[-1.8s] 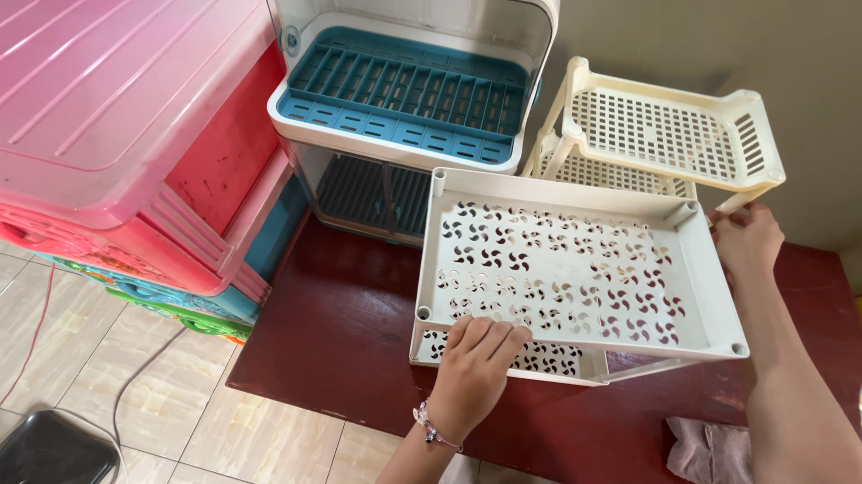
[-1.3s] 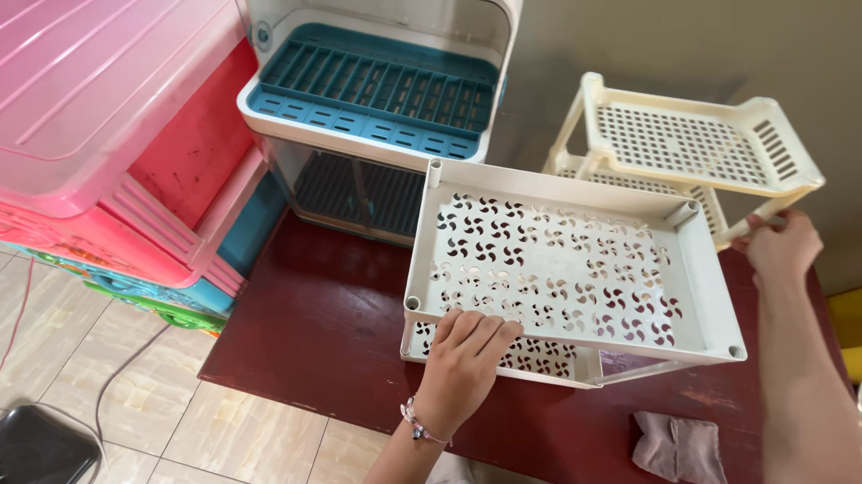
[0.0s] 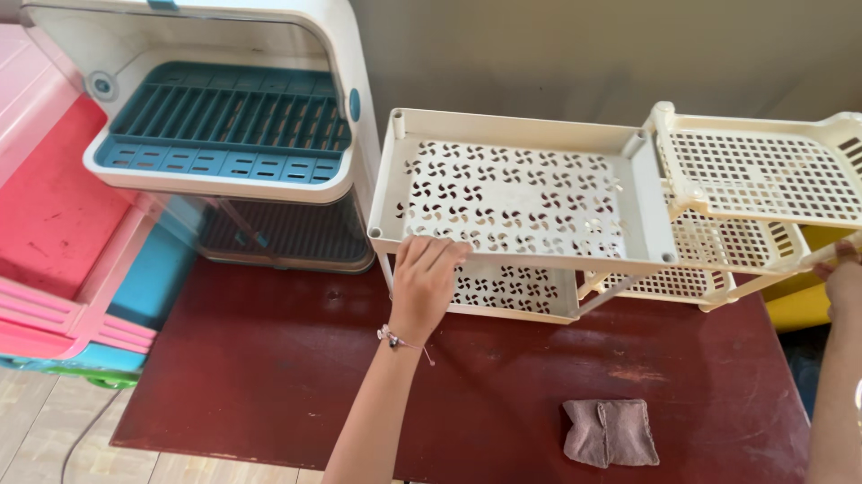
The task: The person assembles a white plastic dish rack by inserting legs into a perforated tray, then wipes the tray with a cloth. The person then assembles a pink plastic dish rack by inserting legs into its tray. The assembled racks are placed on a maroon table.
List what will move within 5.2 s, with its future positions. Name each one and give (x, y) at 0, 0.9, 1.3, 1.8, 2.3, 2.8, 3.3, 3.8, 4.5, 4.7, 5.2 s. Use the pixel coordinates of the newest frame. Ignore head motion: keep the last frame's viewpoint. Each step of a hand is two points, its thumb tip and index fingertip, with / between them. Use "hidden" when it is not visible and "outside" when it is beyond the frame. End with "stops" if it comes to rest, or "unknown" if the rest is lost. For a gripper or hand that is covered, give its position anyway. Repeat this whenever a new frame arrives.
white two-tier rack with pinwheel holes: (512, 208) (498, 180) (497, 166) (489, 160) (488, 186) stops
cream three-tier rack: (748, 202) (757, 212) (757, 212) (757, 212) (757, 212) (768, 211) (764, 207) (760, 199) (773, 202) (836, 356) (836, 356)
left hand: (454, 252)/(466, 248) (461, 226)/(469, 219) (461, 212)/(468, 203) (469, 223)/(471, 193) (518, 229)/(516, 188) (526, 233)/(530, 191) (523, 238)/(538, 196) (519, 242)/(534, 194) (536, 256)/(550, 206) (579, 290)/(597, 246) (682, 440)/(718, 396)
right hand: (845, 227)/(833, 234) (615, 230)/(616, 224) (612, 221)/(612, 217) (655, 231)/(684, 192) (711, 268)/(740, 219) (694, 236)/(728, 196) (677, 220)/(705, 178) (675, 213)/(703, 172) (710, 238)/(744, 182) (696, 293)/(728, 241) (711, 469)/(770, 434)

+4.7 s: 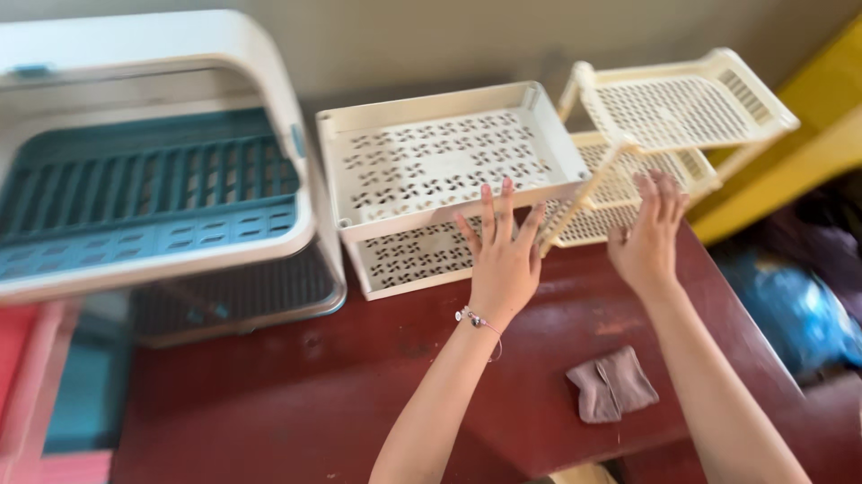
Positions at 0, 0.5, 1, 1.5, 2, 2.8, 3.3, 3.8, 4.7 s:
left hand: (535, 246)/(544, 202) (639, 348)/(658, 304) outside outside outside outside outside outside outside
right hand: (621, 226)/(639, 176) (661, 364)/(696, 322) outside outside outside outside outside outside outside

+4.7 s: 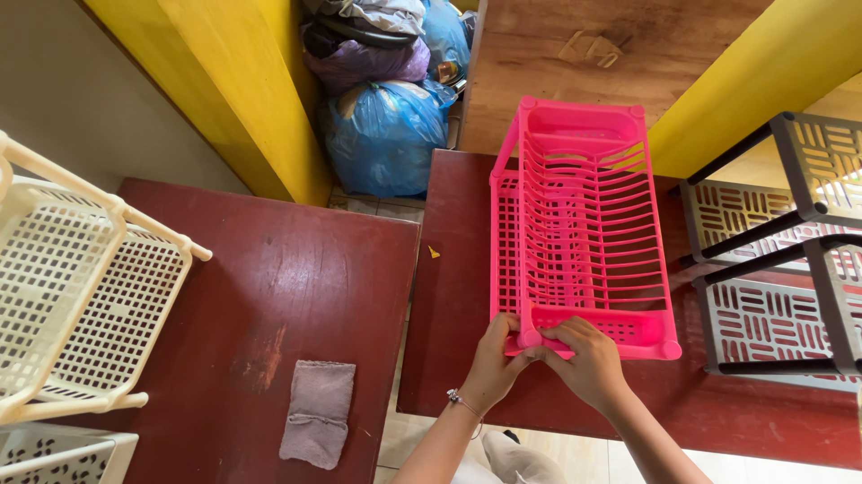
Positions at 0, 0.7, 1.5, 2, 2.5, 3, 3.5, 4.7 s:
left hand: (541, 349)/(524, 333) (536, 348)/(522, 329) (525, 307)/(502, 279) (531, 311)/(532, 284) (525, 314)/(522, 281) (526, 317)/(523, 280) (533, 346)/(513, 313) (521, 305)/(510, 291)
right hand: (535, 351)/(548, 334) (538, 346)/(545, 332) (532, 348)/(540, 330) (641, 302)/(664, 271) (642, 303)/(651, 276) (644, 302)/(647, 276) (599, 317)/(618, 292) (543, 349)/(542, 323)

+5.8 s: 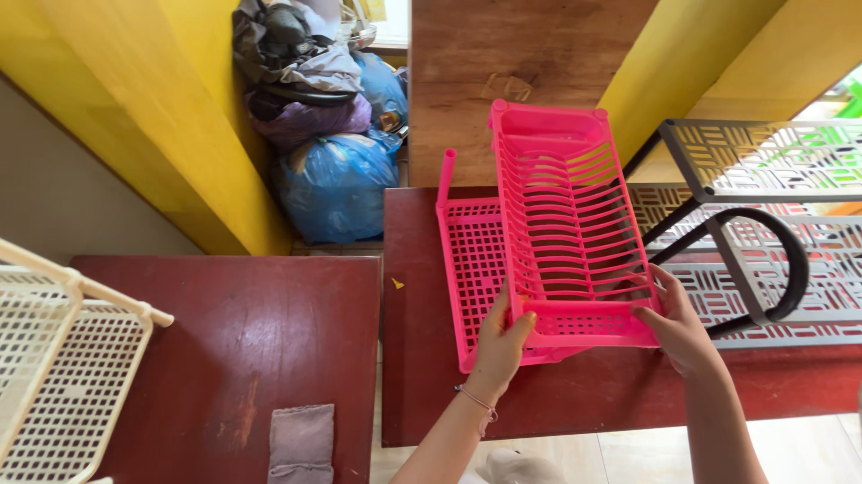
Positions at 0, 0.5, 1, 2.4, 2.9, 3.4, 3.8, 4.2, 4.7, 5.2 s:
pink slotted plate tray: (570, 226) (656, 226) (640, 243) (602, 282) stops
pink plastic leg tube: hidden (510, 325) (510, 325) (510, 325) (510, 325) (510, 325) (510, 325) (461, 344) (475, 345) (478, 341)
left hand: (531, 314)/(515, 275) (648, 323)/(611, 265) (590, 344)/(598, 335) (579, 358)/(573, 350) (575, 361)/(573, 352) (572, 320)/(576, 310) (441, 319)/(424, 297) (466, 332)/(458, 315) (480, 346)/(475, 327) (483, 350)/(480, 330)
right hand: (635, 307)/(648, 266) (717, 310)/(727, 279) (716, 307)/(720, 280) (646, 337)/(654, 314) (645, 340)/(653, 314) (587, 324)/(593, 283) (531, 350)/(519, 325) (561, 331)/(553, 318) (510, 350)/(501, 330) (491, 355)/(489, 356)

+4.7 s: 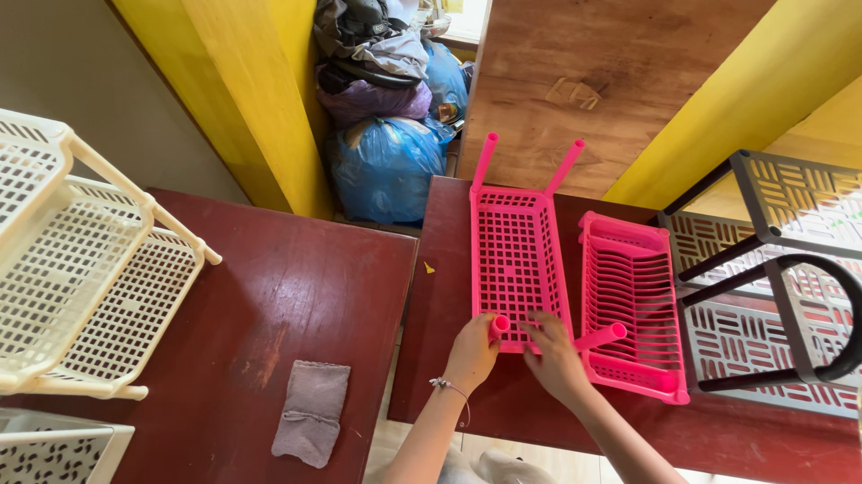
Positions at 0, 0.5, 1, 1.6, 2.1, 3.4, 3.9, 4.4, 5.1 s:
pink plastic leg tube: (498, 328) (504, 330) (505, 329) (507, 332) (508, 334) (510, 346) (494, 314) (560, 302) (646, 322)
left hand: (500, 337)/(498, 318) (502, 343)/(503, 322) (506, 347)/(503, 323) (507, 345)/(499, 329) (504, 348)/(504, 332) (503, 354)/(510, 345) (501, 319)/(487, 299) (561, 298)/(549, 281) (633, 329)/(621, 308)
right hand: (529, 348)/(523, 327) (507, 352)/(506, 353) (510, 351)/(505, 352) (511, 352)/(506, 353) (514, 354)/(506, 350) (511, 357)/(505, 354) (512, 351)/(502, 337) (567, 327)/(555, 311) (642, 340)/(643, 333)

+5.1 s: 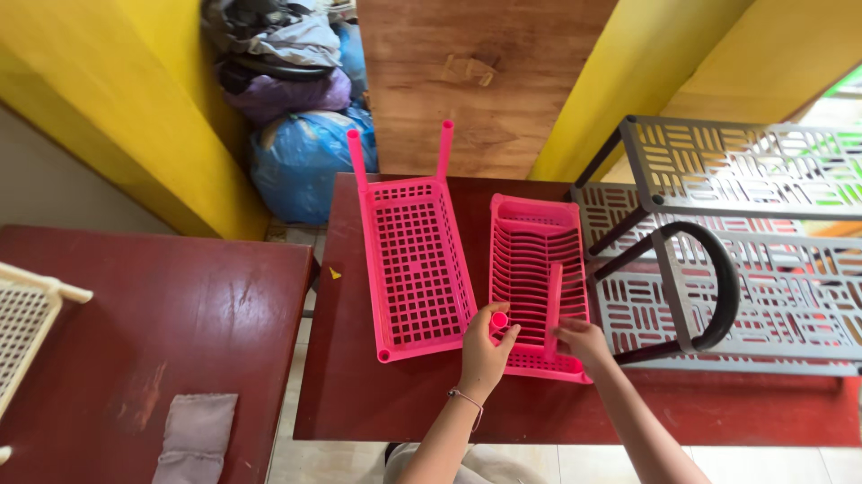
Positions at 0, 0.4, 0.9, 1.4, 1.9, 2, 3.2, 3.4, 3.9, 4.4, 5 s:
left hand: (517, 326)/(507, 305) (511, 321)/(506, 308) (511, 320)/(504, 310) (511, 322)/(504, 308) (506, 329)/(501, 313) (503, 332)/(500, 315) (496, 350)/(486, 330) (480, 355)/(481, 339) (472, 351)/(472, 339) (481, 352)/(474, 331) (444, 364)/(444, 347)
right hand: (553, 327)/(557, 320) (550, 330)/(554, 321) (559, 323)/(563, 313) (563, 320)/(566, 308) (513, 329)/(507, 304) (494, 337)/(486, 319) (471, 354)/(461, 340) (466, 353)/(458, 340) (459, 354)/(453, 328) (461, 353)/(456, 330) (454, 336)/(460, 344)

